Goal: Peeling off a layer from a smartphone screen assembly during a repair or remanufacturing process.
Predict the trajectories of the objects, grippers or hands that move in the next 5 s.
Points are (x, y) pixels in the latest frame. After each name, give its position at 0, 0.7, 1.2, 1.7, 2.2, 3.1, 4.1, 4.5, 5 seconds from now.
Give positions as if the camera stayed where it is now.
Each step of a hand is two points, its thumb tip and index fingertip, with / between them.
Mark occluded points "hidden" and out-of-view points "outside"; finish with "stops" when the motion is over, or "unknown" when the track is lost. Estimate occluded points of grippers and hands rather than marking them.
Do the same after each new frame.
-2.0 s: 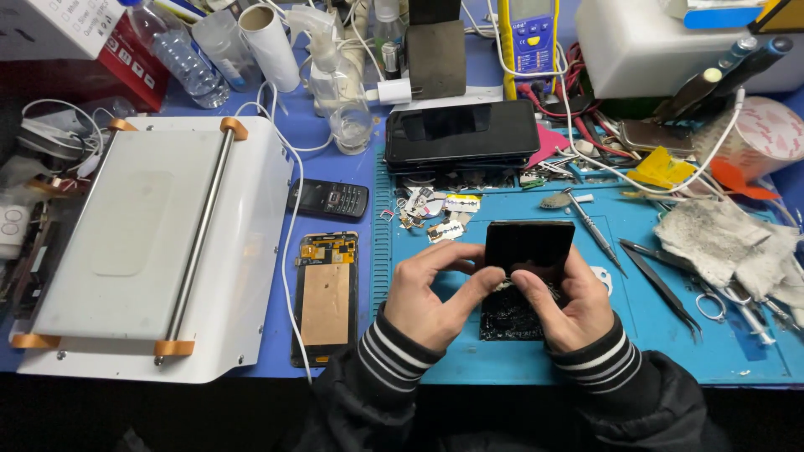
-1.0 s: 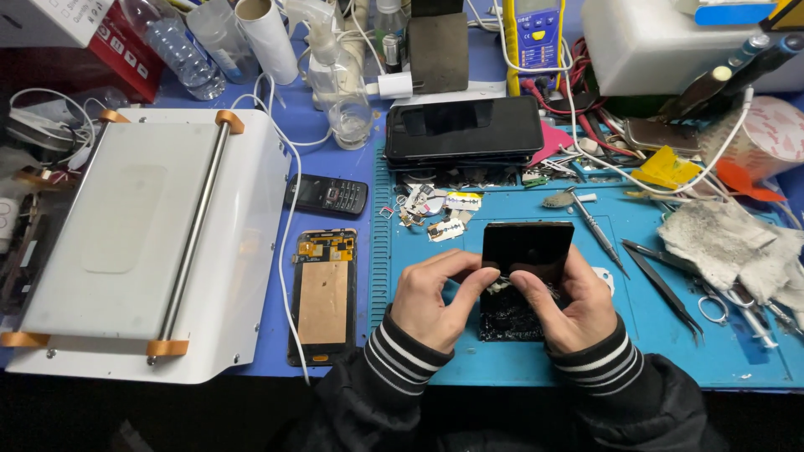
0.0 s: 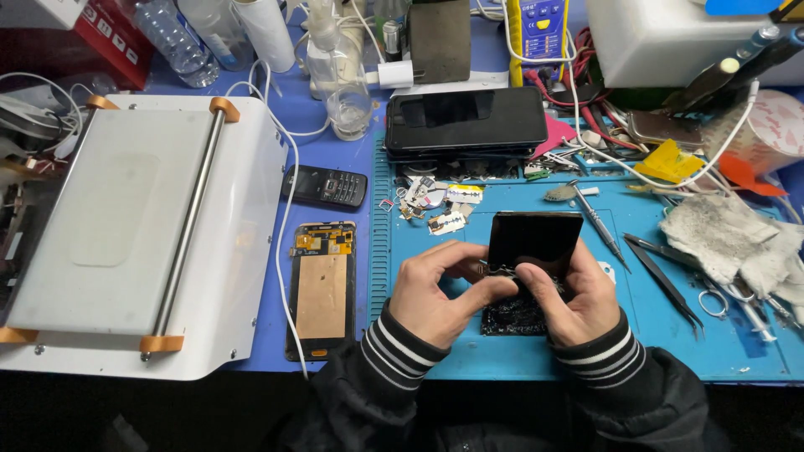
left hand: (515, 284)/(499, 263) (519, 284)/(502, 265) (497, 276)/(495, 269) (498, 273)/(494, 272) (493, 266)/(496, 267) (493, 271)/(495, 249) (482, 253)/(496, 254) (489, 266)/(498, 261) (486, 271)/(491, 263)
right hand: (519, 266)/(526, 245) (515, 269)/(520, 250) (515, 274)/(520, 253) (518, 272)/(522, 252) (517, 271)/(526, 252) (520, 266)/(532, 244) (521, 261)/(533, 245) (505, 259)/(535, 228) (522, 289)/(538, 229)

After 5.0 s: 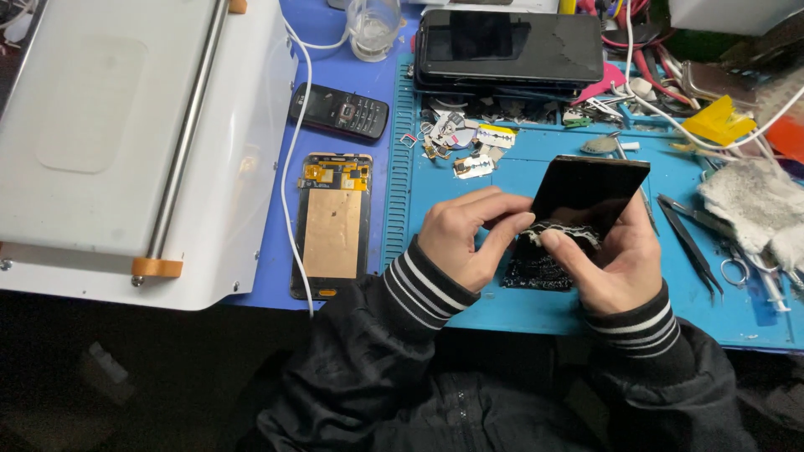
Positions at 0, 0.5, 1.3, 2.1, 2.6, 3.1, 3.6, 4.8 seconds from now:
right hand: (552, 244)/(580, 180) (545, 236)/(582, 172) (545, 245)/(571, 178) (540, 228)/(559, 203) (549, 234)/(555, 215) (555, 248)/(554, 217) (548, 238)/(553, 217) (563, 238)/(557, 219)

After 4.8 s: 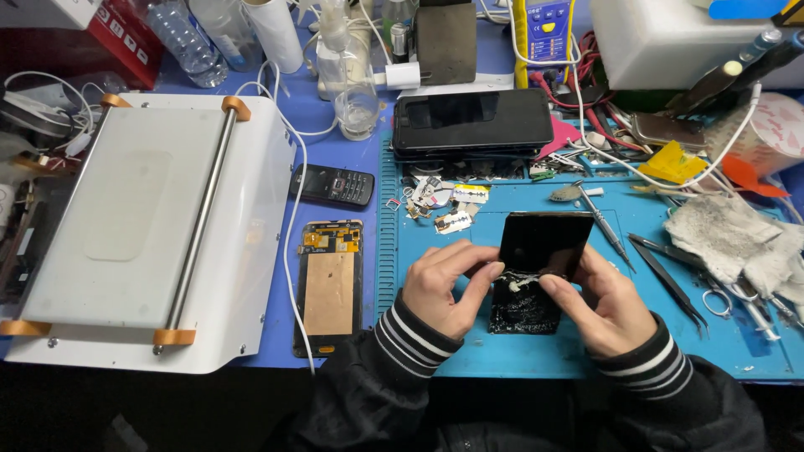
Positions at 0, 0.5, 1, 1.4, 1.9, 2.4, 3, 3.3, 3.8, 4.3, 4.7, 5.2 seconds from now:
right hand: (544, 279)/(536, 261) (546, 269)/(544, 253) (545, 259)/(546, 252) (547, 281)/(550, 260) (561, 288)/(561, 257) (559, 276)/(558, 266) (562, 277)/(562, 263) (577, 282)/(575, 275) (568, 296)/(566, 278) (571, 291)/(569, 278) (567, 276)/(570, 280) (573, 276)/(573, 279)

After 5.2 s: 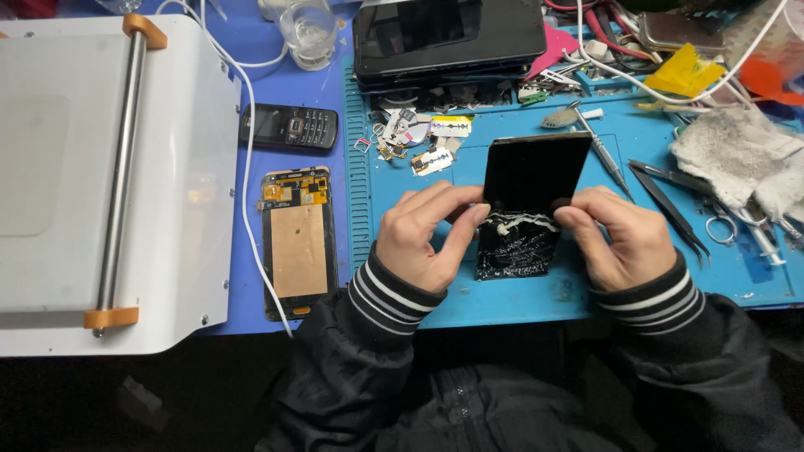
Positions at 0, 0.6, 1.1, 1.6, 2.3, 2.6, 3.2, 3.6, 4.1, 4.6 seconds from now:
right hand: (564, 217)/(563, 220) (558, 206)/(561, 215) (579, 214)/(567, 194) (537, 245)/(540, 219) (538, 251)/(538, 212) (532, 214)/(531, 217) (537, 209)/(532, 219) (557, 229)/(539, 231) (545, 245)/(539, 225) (539, 236)/(532, 204)

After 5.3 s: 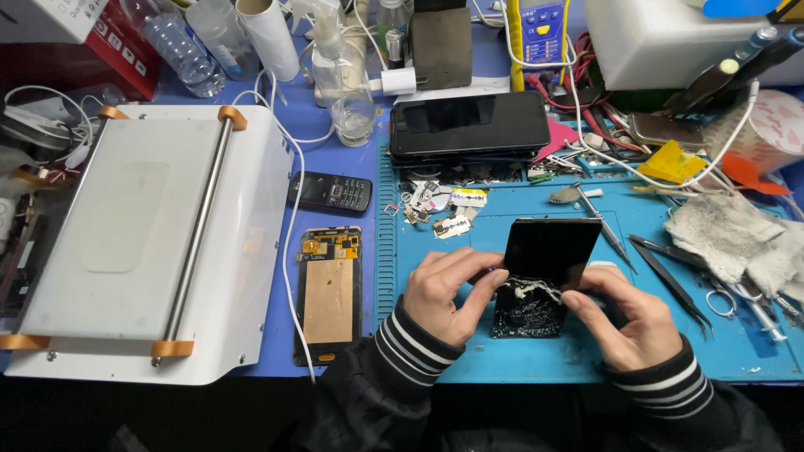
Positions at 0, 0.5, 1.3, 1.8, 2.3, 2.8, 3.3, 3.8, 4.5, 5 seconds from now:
right hand: (568, 305)/(565, 288) (572, 303)/(572, 288) (582, 317)/(568, 292) (569, 310)/(569, 284) (606, 278)/(600, 291) (572, 290)/(569, 283) (577, 292)/(572, 287) (576, 290)/(576, 268) (557, 277)/(558, 270) (568, 284)/(555, 268)

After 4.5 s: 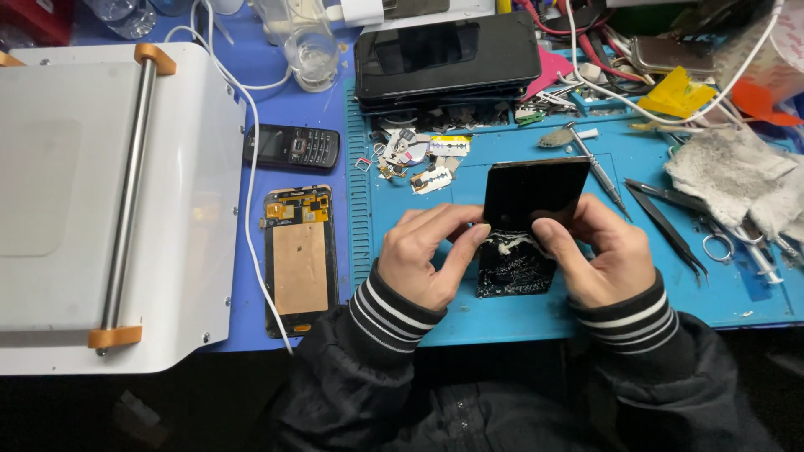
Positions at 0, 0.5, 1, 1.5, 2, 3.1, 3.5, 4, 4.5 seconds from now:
left hand: (484, 235)/(488, 222) (484, 226)/(494, 218) (485, 223)/(494, 215) (526, 221)/(490, 172) (543, 235)/(525, 220) (522, 240)/(505, 230) (547, 245)/(517, 206) (499, 250)/(501, 236) (525, 239)/(512, 225)
right hand: (542, 231)/(543, 223) (553, 238)/(540, 222) (540, 250)/(537, 224) (518, 266)/(531, 224) (517, 271)/(526, 232) (521, 269)/(528, 238) stops

